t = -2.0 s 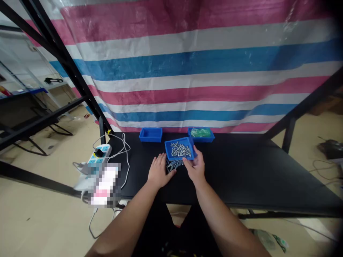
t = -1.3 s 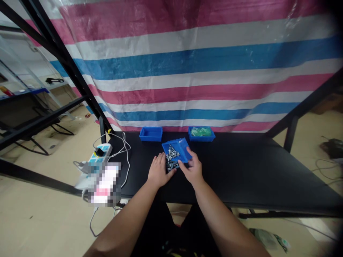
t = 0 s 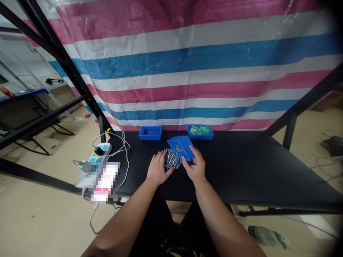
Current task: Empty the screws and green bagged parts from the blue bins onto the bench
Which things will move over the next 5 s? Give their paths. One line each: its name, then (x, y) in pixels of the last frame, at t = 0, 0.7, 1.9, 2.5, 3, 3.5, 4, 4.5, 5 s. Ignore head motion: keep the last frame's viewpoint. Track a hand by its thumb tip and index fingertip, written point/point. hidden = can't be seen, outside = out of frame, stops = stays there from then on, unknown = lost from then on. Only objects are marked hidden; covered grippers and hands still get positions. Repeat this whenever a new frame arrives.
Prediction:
blue plastic bin: (182, 148) (185, 146) (195, 142) (179, 135) (174, 137) (174, 131) stops
left hand: (174, 168)/(166, 152) (174, 168)/(166, 152) (174, 168)/(166, 152) (173, 168)/(166, 153) (173, 168)/(166, 153) (172, 167)/(166, 153) (172, 167)/(166, 153) (175, 170)/(171, 148) (174, 162)/(173, 148)
right hand: (183, 158)/(190, 146) (186, 157)/(195, 146) (198, 151)/(208, 148) (184, 136)/(192, 140) (178, 143)/(180, 140) (175, 144)/(176, 136) (185, 146)/(184, 142) (171, 165)/(170, 150) (177, 156)/(175, 150)

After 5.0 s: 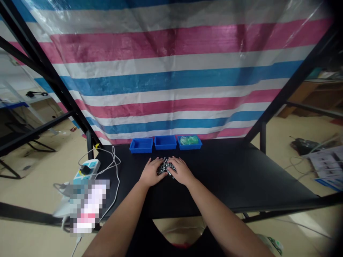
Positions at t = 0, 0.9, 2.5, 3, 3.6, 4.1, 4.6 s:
blue plastic bin: (190, 143) (190, 143) hidden (202, 179) (194, 169) (176, 162) (178, 161)
green bagged parts: (189, 141) (189, 141) hidden (199, 175) (190, 166) (168, 162) (162, 167)
left hand: (167, 174)/(165, 159) (169, 184)/(166, 159) (162, 171)/(157, 157) (197, 194)/(187, 172) (172, 192)/(158, 162) (171, 190)/(153, 162) (169, 184)/(151, 163)
right hand: (169, 168)/(167, 162) (165, 176)/(164, 161) unknown

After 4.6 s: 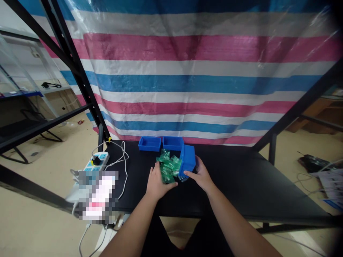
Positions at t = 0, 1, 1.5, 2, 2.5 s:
blue plastic bin: (187, 162) (207, 151) (206, 147) (203, 146) (196, 144)
left hand: (176, 184)/(159, 161) (174, 183)/(160, 160) (171, 181)/(167, 166) (157, 156)/(153, 149) (156, 153)/(154, 145)
right hand: (185, 172)/(191, 154) (204, 154)/(212, 148) (206, 153)/(218, 147) (208, 154)/(215, 148) (201, 155)/(202, 146)

